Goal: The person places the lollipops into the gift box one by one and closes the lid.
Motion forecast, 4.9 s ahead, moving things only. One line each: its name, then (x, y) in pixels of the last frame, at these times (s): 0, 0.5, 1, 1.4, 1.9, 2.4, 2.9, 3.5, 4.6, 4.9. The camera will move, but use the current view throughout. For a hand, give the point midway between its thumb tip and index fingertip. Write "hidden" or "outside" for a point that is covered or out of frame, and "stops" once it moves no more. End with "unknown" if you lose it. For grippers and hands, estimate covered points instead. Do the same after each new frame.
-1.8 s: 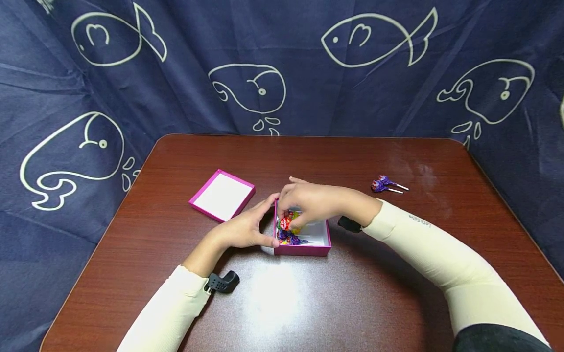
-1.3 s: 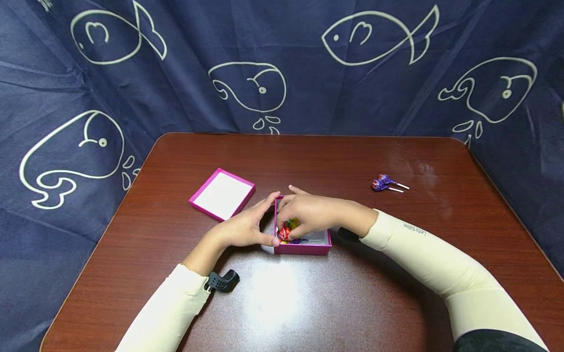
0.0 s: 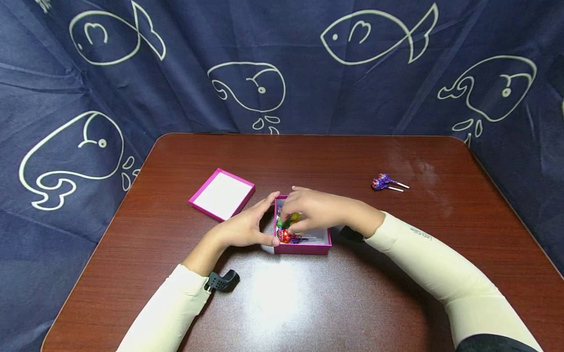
purple lollipop: (378, 185) (378, 185) (378, 185) (378, 185) (378, 184) (376, 183) (377, 183) (365, 184) (328, 194) (320, 197)
right hand: (293, 228) (329, 184) (367, 173) (378, 179) (382, 185) (380, 185) (381, 186) (368, 185) (333, 196) (324, 200)

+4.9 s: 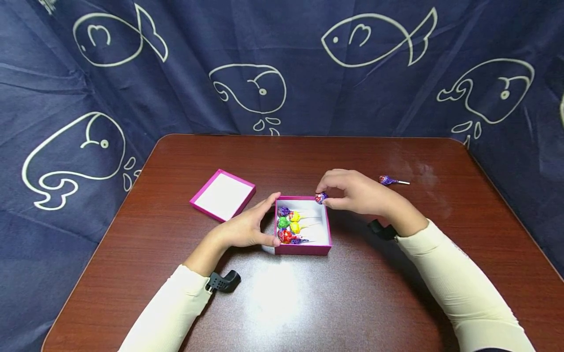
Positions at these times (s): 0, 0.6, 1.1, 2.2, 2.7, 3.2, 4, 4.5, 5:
purple lollipop: (321, 198) (306, 207) (292, 216) (287, 225) stops
right hand: (325, 200) (310, 210) (297, 218) (293, 226) (292, 226) (297, 227) (302, 229) (303, 228) (319, 206)

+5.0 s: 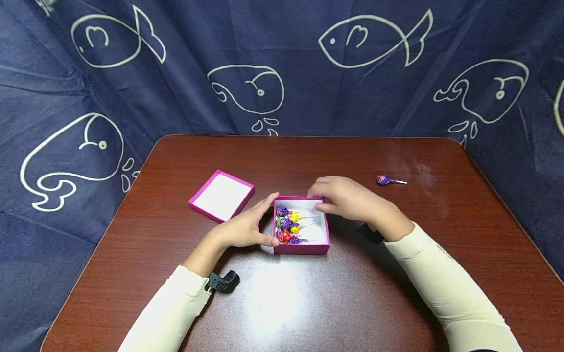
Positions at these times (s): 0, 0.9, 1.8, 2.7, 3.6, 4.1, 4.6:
purple lollipop: (382, 180) hidden (382, 180) (364, 178) (327, 182) (302, 192) (290, 203)
right hand: (317, 205) (374, 176) (385, 180) (368, 179) (330, 185) (307, 196) (293, 207)

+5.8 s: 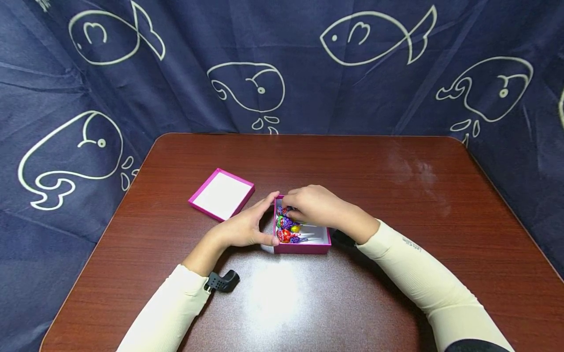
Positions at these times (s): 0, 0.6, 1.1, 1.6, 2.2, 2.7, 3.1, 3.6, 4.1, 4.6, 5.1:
pink gift box lid: (221, 195) (221, 195) (221, 195) (221, 195) (221, 195) (221, 197) (223, 196) (221, 193) (223, 171) (240, 155) (267, 167)
right hand: (291, 214) (292, 212) (302, 200) (302, 188) (255, 190) (234, 197) (230, 210) (234, 207) (243, 185) (270, 161) (293, 168)

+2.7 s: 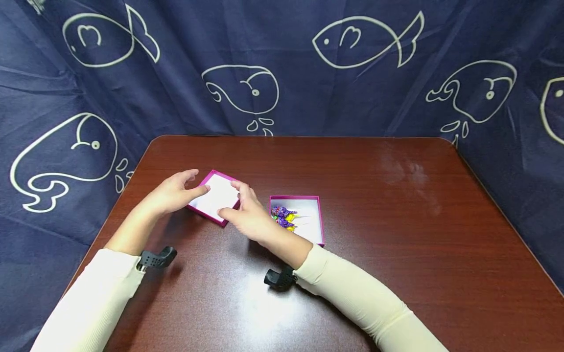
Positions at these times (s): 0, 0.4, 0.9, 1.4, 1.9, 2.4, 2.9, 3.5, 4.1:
pink gift box lid: (216, 198) (218, 197) (216, 194) (217, 171) (235, 155) (261, 168) (278, 179) (288, 198) hidden
left hand: (207, 180) (202, 182) (204, 181) (203, 157) (209, 145) (240, 161) (262, 193) (273, 215) unknown
right hand: (229, 197) (225, 211) (228, 207) (238, 185) (264, 162) (287, 168) (303, 190) (314, 214) unknown

